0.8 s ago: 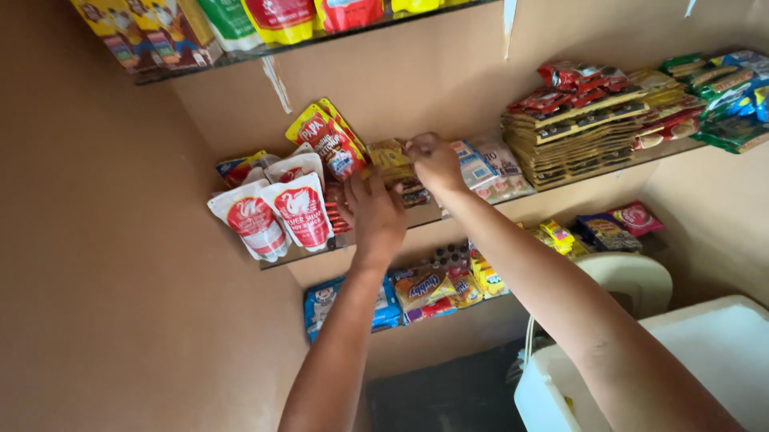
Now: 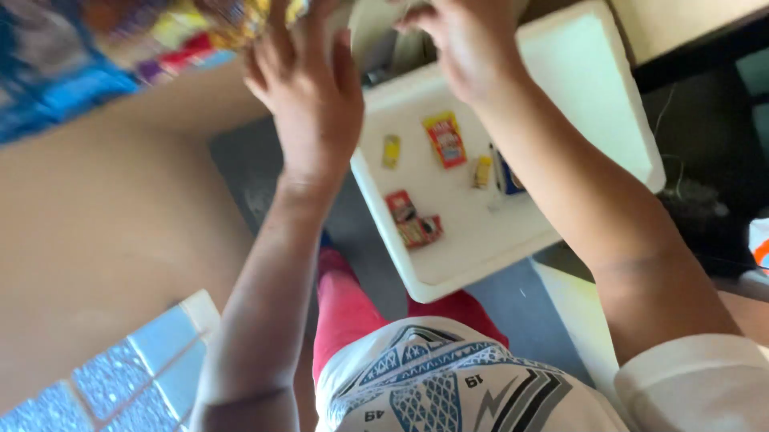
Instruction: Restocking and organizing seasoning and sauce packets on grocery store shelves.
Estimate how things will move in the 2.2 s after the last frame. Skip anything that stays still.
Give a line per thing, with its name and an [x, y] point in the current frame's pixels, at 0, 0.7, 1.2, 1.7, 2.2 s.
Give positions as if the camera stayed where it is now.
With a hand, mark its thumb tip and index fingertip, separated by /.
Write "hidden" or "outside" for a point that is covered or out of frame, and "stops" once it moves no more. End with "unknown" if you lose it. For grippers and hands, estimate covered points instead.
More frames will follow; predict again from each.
red and yellow Papa banana ketchup pouch: [446, 139] [446, 139] [458, 141] [476, 132] [470, 144]
left hand: [347, 46]/[326, 4] [465, 156]/[458, 142] [462, 152]/[448, 149] [470, 133]/[468, 139] [463, 126]/[464, 125]
right hand: [451, 1]/[434, 1] [498, 126]/[492, 122] [476, 134]/[478, 129] [498, 133]/[496, 124] [491, 141]/[485, 123]

